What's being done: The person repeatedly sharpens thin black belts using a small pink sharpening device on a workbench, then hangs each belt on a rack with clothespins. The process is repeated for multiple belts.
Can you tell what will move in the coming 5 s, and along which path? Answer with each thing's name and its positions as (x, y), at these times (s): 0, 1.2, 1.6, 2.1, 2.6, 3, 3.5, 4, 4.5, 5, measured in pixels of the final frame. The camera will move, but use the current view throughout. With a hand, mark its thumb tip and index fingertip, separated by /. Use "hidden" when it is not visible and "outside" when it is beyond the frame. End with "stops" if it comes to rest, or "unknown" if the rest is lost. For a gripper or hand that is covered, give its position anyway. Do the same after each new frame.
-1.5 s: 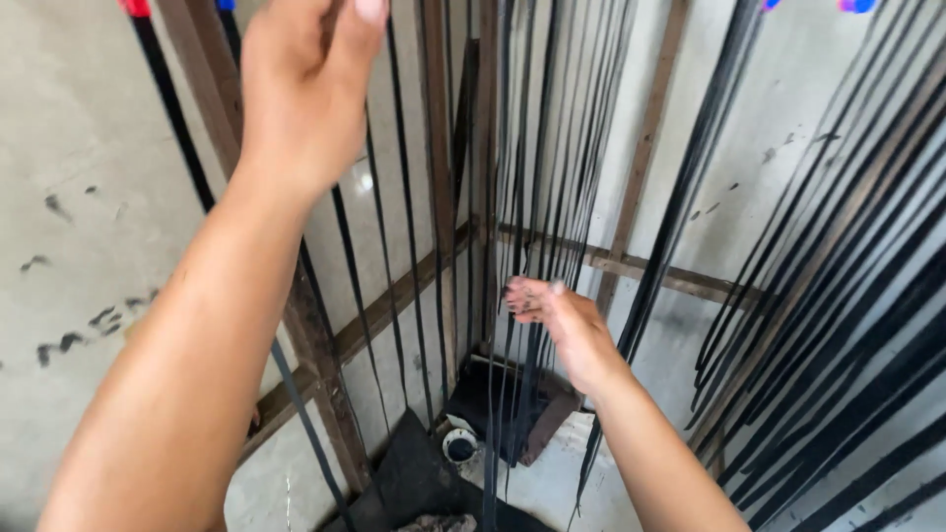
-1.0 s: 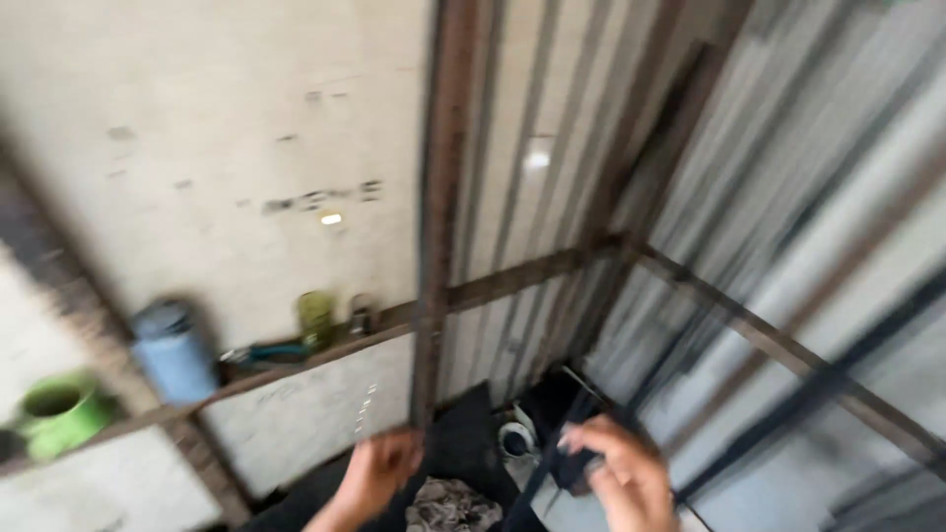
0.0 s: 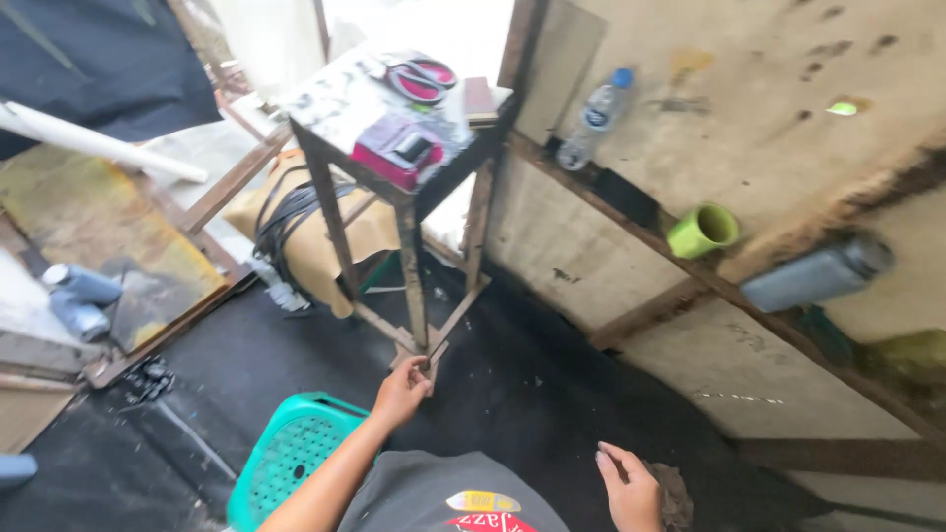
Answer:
thin black belt: hidden hidden (280, 167) (280, 163) (235, 139) (300, 230) (289, 178) (288, 177) (371, 162) (349, 142)
left hand: (428, 385)/(428, 361) (304, 269)/(294, 265) (287, 199)/(278, 200) (269, 189)/(271, 188) (236, 167)/(246, 165) (249, 181)/(260, 183) (230, 105)/(249, 102) (263, 104)/(298, 99) (354, 163)/(359, 180) (310, 131)/(324, 140)
right hand: (604, 457)/(601, 449) (490, 322)/(491, 322) (459, 393)/(470, 396) (420, 389)/(431, 394) (307, 234)/(305, 224) (370, 295)/(375, 312) unknown

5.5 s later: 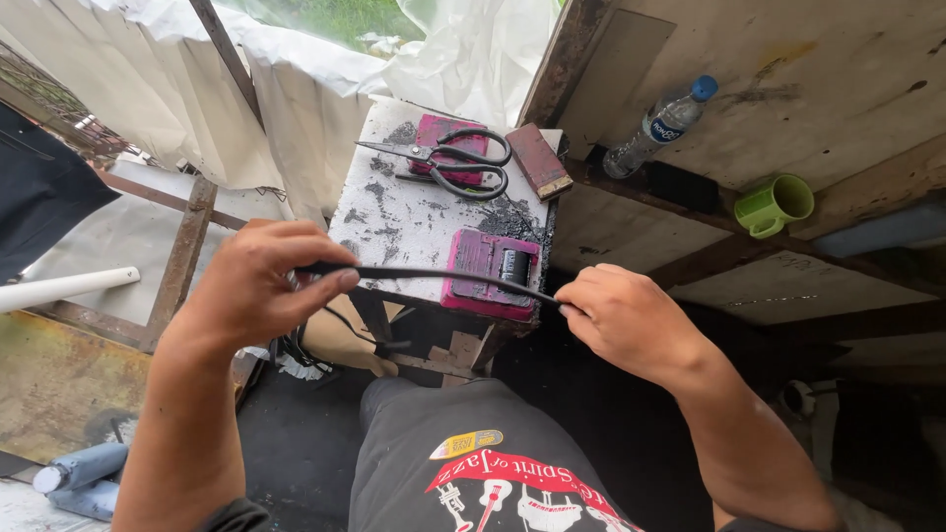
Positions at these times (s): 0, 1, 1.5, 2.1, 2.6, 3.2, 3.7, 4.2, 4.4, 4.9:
thin black belt: (421, 273) (461, 234) (415, 222) (384, 230) (402, 247) (433, 253) (471, 261) (510, 269) (526, 273) (547, 274)
left hand: (352, 272)/(359, 264) (401, 229)/(408, 230) (358, 219)/(363, 217) (304, 218)/(304, 216) (333, 224)/(327, 234) (376, 237)/(374, 239) (408, 246)/(409, 248) (444, 252)/(442, 256) (459, 254)/(453, 258) (485, 252)/(484, 266)
right hand: (565, 302)/(568, 307) (521, 262)/(523, 260) (520, 262)/(515, 260) (516, 263)/(500, 258) (527, 268)/(517, 271) (568, 268)/(562, 282) (601, 274)/(596, 285) (636, 285)/(630, 294) (649, 290)/(643, 297) (684, 295)/(670, 302)

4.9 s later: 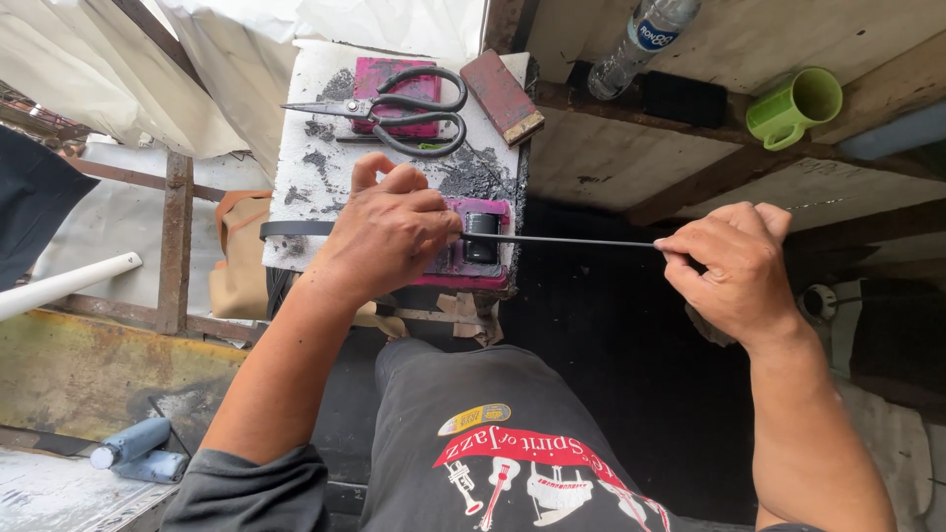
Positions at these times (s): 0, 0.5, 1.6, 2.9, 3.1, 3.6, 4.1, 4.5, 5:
thin black belt: (517, 238) (534, 242) (406, 239) (526, 249) (530, 252) (454, 237) (420, 238) (481, 238) (530, 238)
left hand: (443, 223)/(444, 239) (481, 234)/(477, 248) (356, 236)/(358, 233) (484, 246)/(484, 247) (490, 247)/(491, 245) (401, 238)/(399, 230) (367, 230)/(369, 229) (420, 231)/(418, 233) (470, 234)/(464, 236)
right hand: (678, 241)/(661, 253) (696, 244)/(683, 247) (487, 238)/(475, 245) (597, 247)/(588, 246) (593, 249)/(581, 246) (529, 231)/(518, 232) (507, 232)/(488, 239) (568, 230)/(547, 239) (611, 232)/(598, 239)

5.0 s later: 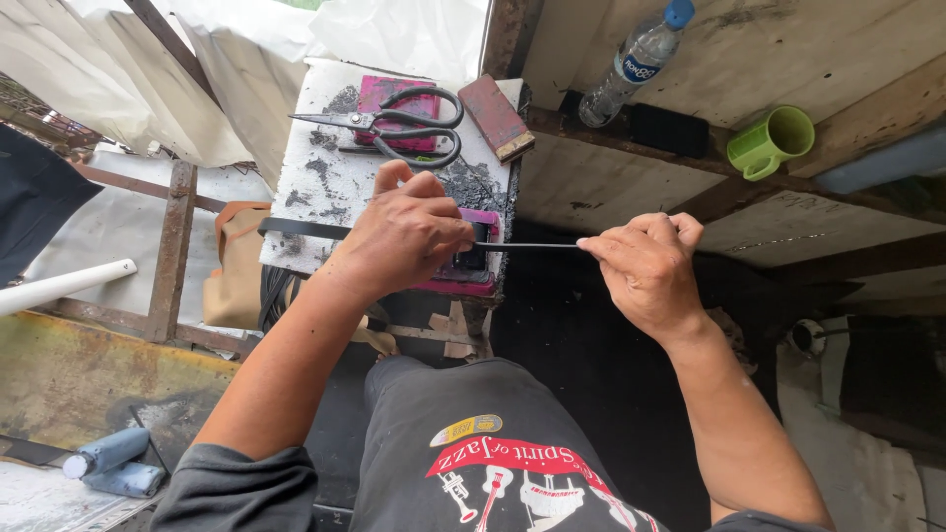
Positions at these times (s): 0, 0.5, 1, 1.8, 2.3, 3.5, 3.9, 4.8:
thin black belt: (522, 247) (528, 252) (441, 239) (456, 240) (518, 243) (436, 236) (414, 236) (523, 243)
left hand: (465, 241)/(459, 242) (493, 242)/(490, 241) (385, 236)/(383, 232) (400, 229)/(400, 231) (456, 236)/(453, 237) (368, 238)/(367, 231) (347, 228)/(350, 224) (450, 236)/(448, 237)
right hand: (598, 244)/(586, 250) (570, 245)/(553, 245) (513, 239)/(502, 239) (532, 237)/(516, 242) (590, 244)/(579, 250) (523, 237)/(511, 238) (503, 240)/(483, 241) (605, 244)/(592, 247)

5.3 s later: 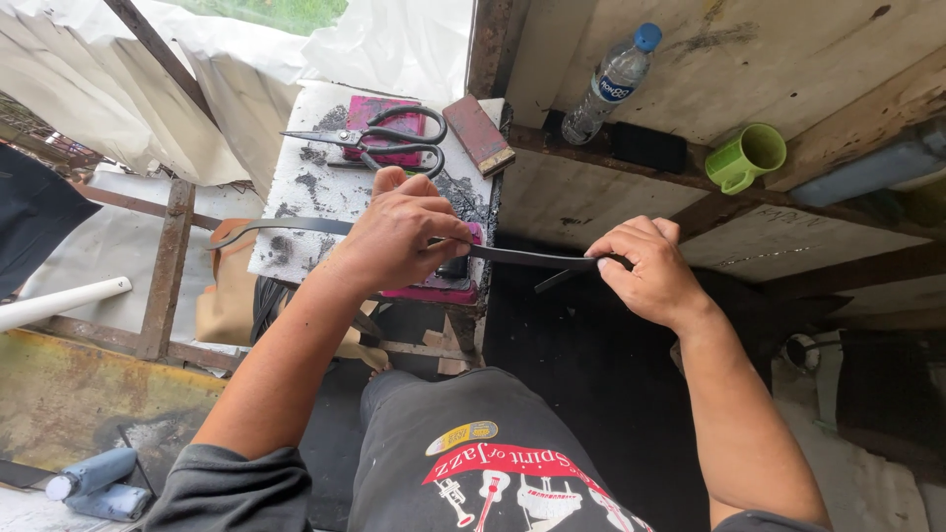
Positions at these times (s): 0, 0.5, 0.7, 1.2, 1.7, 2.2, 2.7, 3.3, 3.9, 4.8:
thin black belt: (529, 259) (491, 247) (447, 245) (403, 245) (469, 249) (516, 252) (527, 260) (431, 247) (410, 246) (518, 254)
left hand: (467, 247)/(468, 245) (455, 244)/(451, 238) (381, 241)/(379, 236) (338, 235)/(340, 233) (400, 239)/(400, 241) (446, 245)/(445, 247) (476, 244)/(475, 242) (365, 243)/(364, 235) (348, 239)/(351, 236) (453, 248)/(448, 248)
right hand: (598, 260)/(590, 258) (530, 249)/(516, 243) (518, 246)/(505, 242) (484, 246)/(467, 245) (549, 246)/(534, 249) (590, 255)/(580, 255) (580, 253)/(564, 251) (504, 251)/(494, 249) (485, 246)/(474, 248) (585, 255)/(580, 255)

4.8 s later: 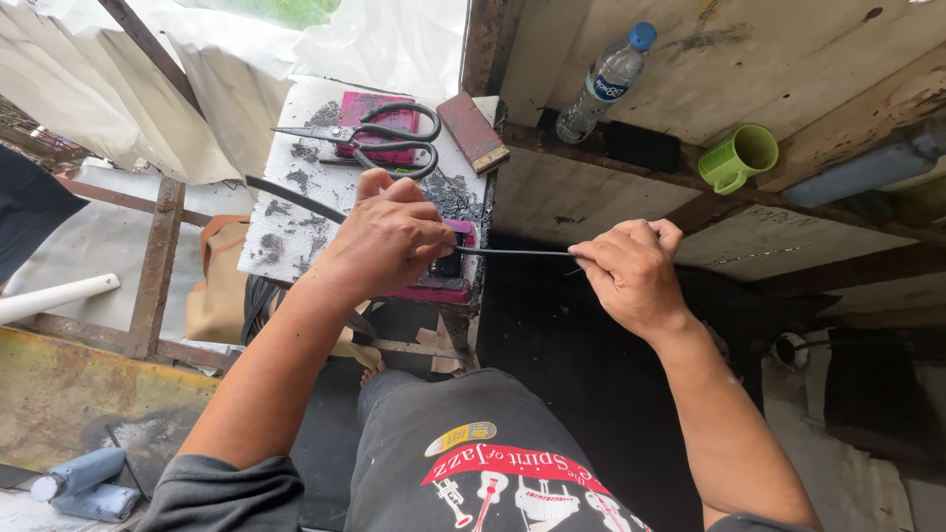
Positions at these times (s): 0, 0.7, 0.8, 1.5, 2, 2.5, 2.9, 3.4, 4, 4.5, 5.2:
thin black belt: (514, 253) (508, 252) (500, 253) (395, 243) (438, 247) (502, 251) (529, 258) (527, 249) (427, 246) (416, 247) (515, 251)
left hand: (449, 246)/(444, 247) (480, 246)/(477, 242) (474, 247)/(469, 243) (317, 235)/(321, 228) (363, 238)/(362, 239) (424, 243)/(421, 246) (456, 247)/(454, 245) (486, 242)/(482, 237) (339, 242)/(341, 238) (337, 239)/(333, 239) (419, 246)/(421, 249)
right hand: (581, 255)/(576, 254) (534, 254)/(523, 248) (525, 254)/(513, 249) (468, 247)/(455, 246) (511, 248)/(498, 249) (570, 254)/(563, 256) (591, 263)/(588, 258) (561, 250)/(547, 243) (498, 250)/(487, 248) (489, 247)/(473, 247) (579, 252)/(565, 254)

